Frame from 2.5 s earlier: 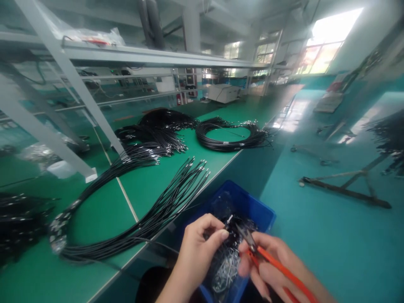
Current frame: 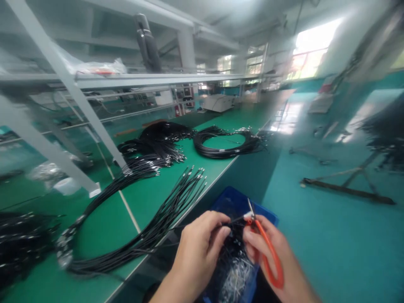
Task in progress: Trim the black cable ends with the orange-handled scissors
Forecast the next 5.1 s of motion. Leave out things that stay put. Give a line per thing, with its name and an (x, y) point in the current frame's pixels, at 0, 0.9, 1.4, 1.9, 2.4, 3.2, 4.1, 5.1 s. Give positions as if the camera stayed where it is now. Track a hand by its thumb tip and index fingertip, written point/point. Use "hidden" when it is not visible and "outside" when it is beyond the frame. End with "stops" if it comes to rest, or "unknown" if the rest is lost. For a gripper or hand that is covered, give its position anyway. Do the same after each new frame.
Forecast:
orange-handled scissors: (261, 236) (259, 237) (253, 238) (249, 233) (250, 231) (245, 239) (237, 250) (238, 249)
black cable: (165, 247) (178, 256) (169, 257) (165, 256) (167, 259) (165, 259) (164, 250) (167, 250)
left hand: (227, 228)/(232, 224) (241, 241)/(240, 241) (230, 232)/(229, 238) (218, 232)/(227, 234) (230, 243)/(230, 247) (230, 242)/(226, 251) (221, 232)/(223, 234) (223, 232)/(225, 237)
right hand: (244, 228)/(246, 220) (245, 228)/(246, 221) (237, 232)/(237, 224) (233, 226)/(235, 219) (232, 221)/(238, 212) (229, 228)/(235, 219) (220, 247)/(218, 249) (226, 249)/(225, 252)

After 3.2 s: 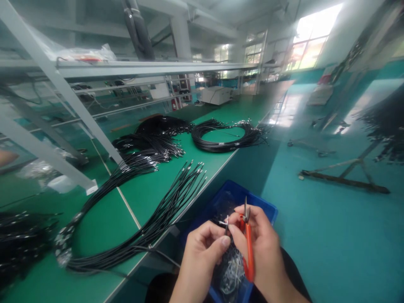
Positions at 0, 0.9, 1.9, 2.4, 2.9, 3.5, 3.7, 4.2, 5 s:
orange-handled scissors: (248, 233) (240, 245) (241, 244) (251, 241) (249, 233) (249, 223) (246, 226) (249, 226) (239, 233)
black cable: (165, 257) (164, 247) (167, 247) (169, 248) (169, 251) (168, 252) stops
left hand: (233, 237)/(228, 245) (223, 226)/(225, 229) (225, 227)/(227, 232) (224, 228)/(227, 231) (228, 233)/(230, 240) (229, 232)/(229, 241) (228, 233)/(229, 243) (226, 233)/(224, 241) (228, 232)/(226, 241)
right hand: (231, 223)/(238, 213) (222, 242)/(220, 244) (228, 244)/(227, 246) (236, 245)/(238, 231) (231, 225)/(239, 215) (232, 220)/(234, 210) (229, 228)/(230, 212) (231, 221)/(235, 209) (231, 224)/(233, 211)

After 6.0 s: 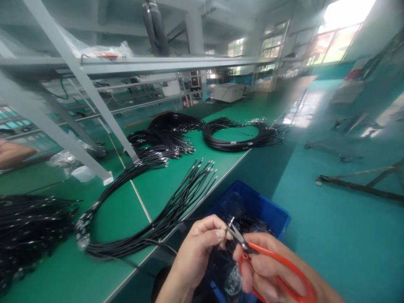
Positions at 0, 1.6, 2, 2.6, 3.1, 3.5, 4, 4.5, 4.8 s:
orange-handled scissors: (258, 252) (270, 260) (266, 255) (284, 240) (287, 229) (287, 231) (283, 239) (270, 243) (267, 241)
black cable: (165, 246) (175, 245) (176, 244) (153, 275) hidden hidden hidden hidden hidden
black cable: hidden hidden hidden hidden (144, 241) (184, 234) (183, 261) (181, 262) (173, 258)
left hand: (225, 233)/(228, 239) (234, 236)/(240, 241) (233, 234)/(239, 240) (238, 272)/(237, 274) (182, 218)/(185, 216) (249, 223)/(255, 224) (255, 246)/(256, 255) (253, 245)/(247, 246) (245, 239)/(242, 247)
right hand: (254, 261)/(239, 256) (271, 276)/(252, 256) (262, 263)/(249, 260) (274, 247)/(268, 233) (268, 224)/(266, 214) (266, 222)/(268, 213) (259, 230)/(265, 217) (254, 233)/(255, 224) (247, 236)/(248, 226)

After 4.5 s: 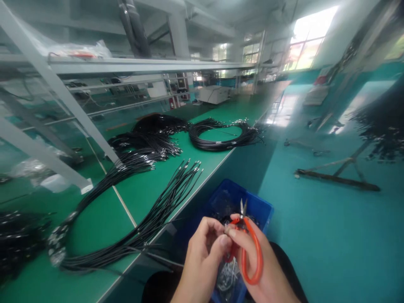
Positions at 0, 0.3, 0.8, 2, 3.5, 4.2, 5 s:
orange-handled scissors: (247, 231) (244, 230) (244, 226) (240, 225) (235, 231) (226, 233) (227, 244)
black cable: (164, 260) (155, 258) (154, 256) (155, 259) (155, 259) (155, 253) (159, 248)
left hand: (231, 235)/(227, 237) (224, 230)/(222, 238) (214, 225)/(213, 230) (219, 234)/(214, 240) (218, 231)/(213, 239) (217, 233)/(212, 239) (214, 225)/(213, 227)
right hand: (233, 224)/(235, 217) (226, 228)/(228, 218) (229, 224)/(229, 215) (223, 219)/(231, 209) (224, 220)/(228, 209) (224, 227)/(220, 218) (212, 247)/(213, 242)

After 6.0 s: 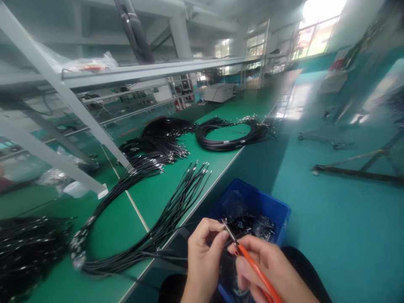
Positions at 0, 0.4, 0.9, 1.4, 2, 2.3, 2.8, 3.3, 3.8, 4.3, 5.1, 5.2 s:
orange-handled scissors: (244, 253) (258, 250) (262, 235) (261, 253) (252, 249) (254, 262) (272, 233) (301, 216) (288, 228) (282, 229) (265, 235) (266, 233)
black cable: (170, 258) (174, 258) (179, 266) (168, 268) (168, 267) (167, 269) hidden hidden hidden hidden hidden hidden
black cable: hidden hidden hidden hidden hidden hidden (146, 257) (174, 253) (188, 248) (187, 248) (175, 253) (175, 251)
left hand: (227, 232)/(227, 235) (228, 231)/(229, 234) (234, 240)/(238, 250) (225, 232)/(223, 240) (226, 233)/(224, 241) (227, 236)/(227, 242) (187, 230)/(191, 228) (234, 220)/(236, 218) (248, 233)/(250, 241) (250, 241)/(254, 249) (239, 233)/(239, 237) (239, 233)/(236, 239)
right hand: (231, 255)/(231, 255) (240, 257)/(244, 241) (237, 227)/(246, 216) (255, 260)/(242, 249) (246, 253)/(237, 254) (241, 273)/(241, 258) (261, 238)/(256, 222) (283, 207)/(286, 201) (268, 223)/(271, 210) (262, 222)/(266, 210) (246, 230)/(247, 220) (246, 229)/(246, 220)

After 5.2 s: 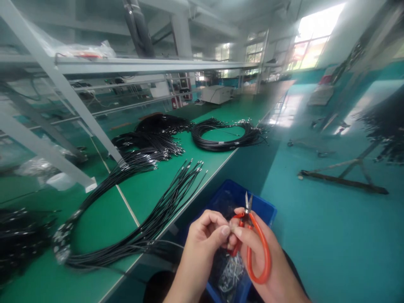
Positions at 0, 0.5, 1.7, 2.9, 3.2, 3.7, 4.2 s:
orange-handled scissors: (253, 226) (247, 223) (235, 230) (232, 241) (235, 240) (233, 240) (233, 253)
left hand: (229, 227)/(227, 232) (210, 224)/(219, 222) (224, 232)/(220, 236) (219, 222)/(223, 226) stops
right hand: (236, 223)/(236, 215) (234, 218)/(234, 210) (229, 222)/(229, 209) (214, 241)/(218, 242) (220, 241)/(223, 244) (218, 243)/(223, 245) (221, 262)/(226, 253)

